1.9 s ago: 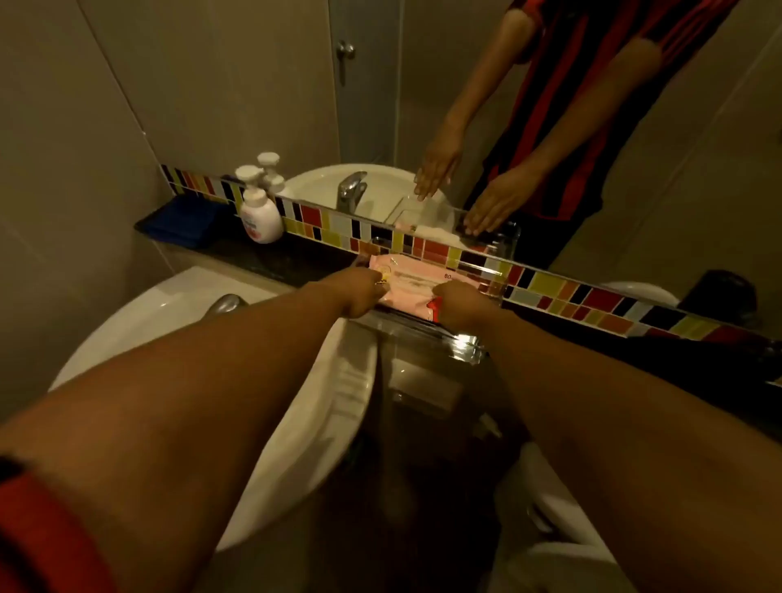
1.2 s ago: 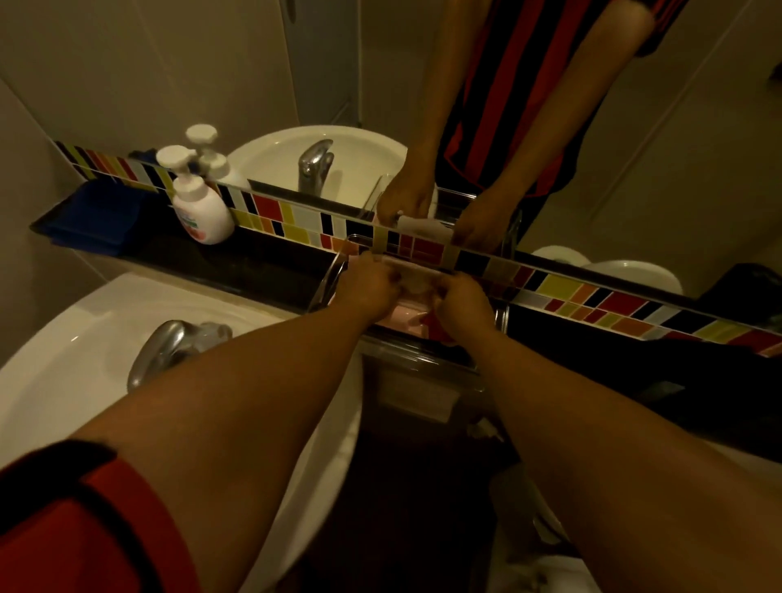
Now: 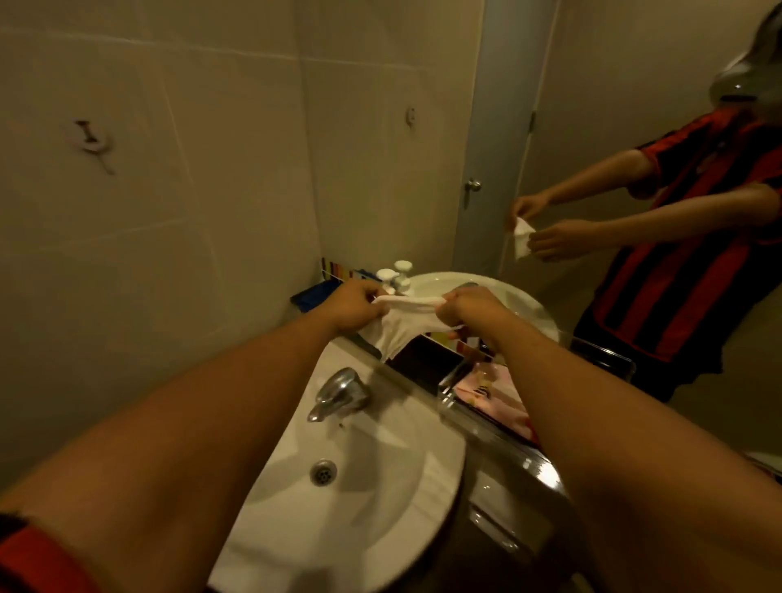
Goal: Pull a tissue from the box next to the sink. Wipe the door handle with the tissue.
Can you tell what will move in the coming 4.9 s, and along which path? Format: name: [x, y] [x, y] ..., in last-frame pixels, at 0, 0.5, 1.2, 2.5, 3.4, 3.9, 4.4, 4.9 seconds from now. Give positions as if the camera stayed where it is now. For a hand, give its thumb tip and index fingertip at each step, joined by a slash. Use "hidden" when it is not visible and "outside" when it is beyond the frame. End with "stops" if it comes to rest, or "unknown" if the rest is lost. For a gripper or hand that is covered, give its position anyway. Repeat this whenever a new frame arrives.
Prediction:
white tissue: [408, 320] [99, 379] outside outside outside outside outside outside
left hand: [382, 308]/[379, 313] [73, 362]/[68, 370] outside outside outside outside outside outside
right hand: [433, 311]/[428, 307] [111, 338]/[124, 340] outside outside outside outside outside outside

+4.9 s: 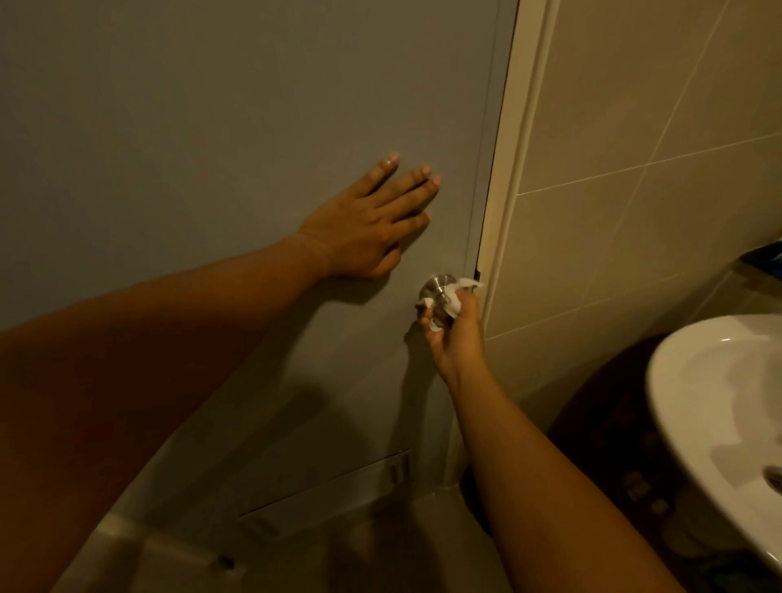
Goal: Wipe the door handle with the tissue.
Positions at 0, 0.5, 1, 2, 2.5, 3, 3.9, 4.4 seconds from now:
white tissue: [451, 298] [439, 301] [445, 301] [462, 307] [465, 296] [455, 296] [452, 300] [453, 316]
left hand: [404, 239]/[427, 200] [404, 240]/[424, 201] [404, 243]/[426, 202] [464, 297]/[439, 277] [477, 302]/[447, 285] [468, 295]/[446, 287] [473, 299]/[437, 298] [448, 329]/[429, 305]
right hand: [454, 288]/[440, 290] [431, 302]/[441, 289] [446, 288]/[433, 293] [486, 312]/[472, 286] [509, 235]/[485, 191] [501, 210]/[472, 176] [508, 251]/[479, 221] [467, 310]/[453, 294]

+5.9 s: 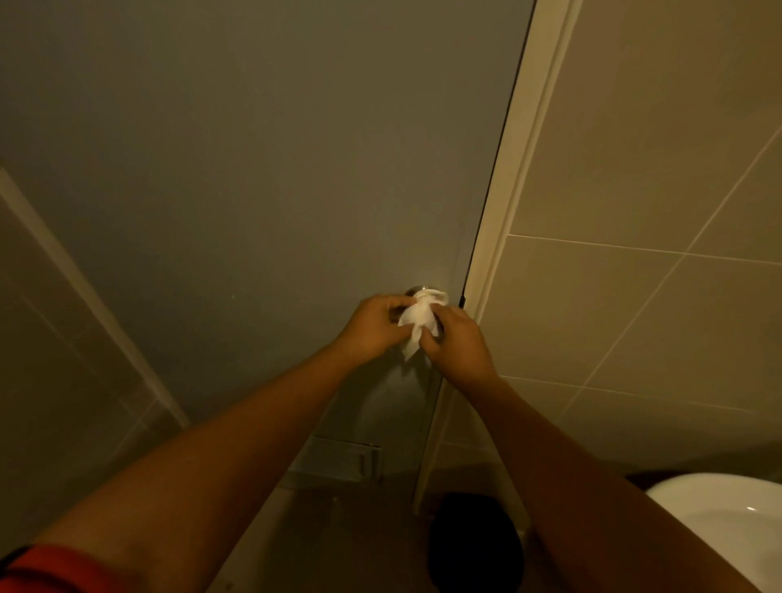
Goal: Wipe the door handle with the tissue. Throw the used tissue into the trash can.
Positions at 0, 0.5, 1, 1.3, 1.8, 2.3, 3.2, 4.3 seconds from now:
white tissue: [419, 318] [420, 321] [415, 343] [409, 388] [499, 488] [527, 483] [482, 534] outside
left hand: [414, 330]/[413, 308] [413, 328]/[413, 305] [394, 345]/[397, 342] [385, 381]/[386, 377] [468, 472]/[469, 463] [510, 464]/[506, 461] [468, 522]/[469, 520] [476, 471]/[472, 466]
right hand: [418, 328]/[425, 307] [419, 330]/[426, 312] [431, 355]/[426, 352] [433, 401]/[429, 398] [529, 499]/[529, 499] [566, 495]/[558, 501] [509, 540]/[507, 544] [537, 561]/[548, 544]

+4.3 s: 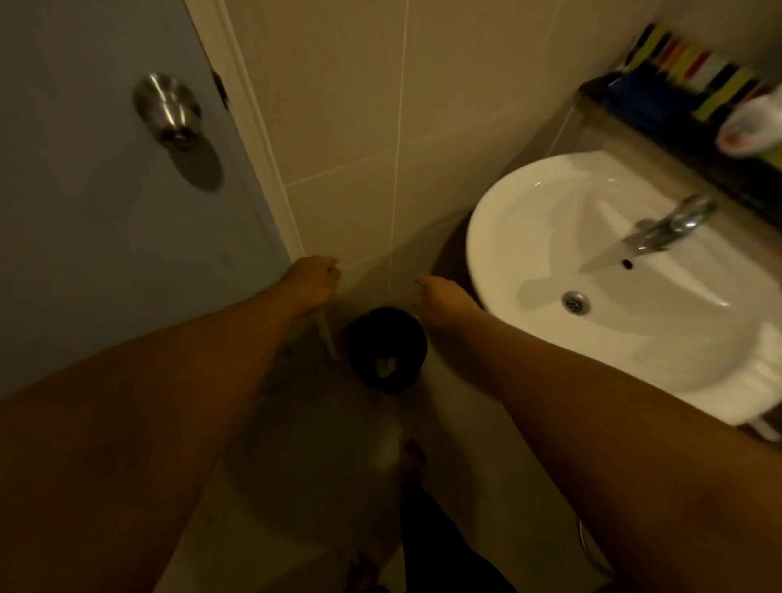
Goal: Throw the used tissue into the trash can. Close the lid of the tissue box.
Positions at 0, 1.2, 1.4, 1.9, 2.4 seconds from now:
left hand: [338, 265]/[336, 267] outside outside outside outside
right hand: [415, 298]/[419, 285] outside outside outside outside

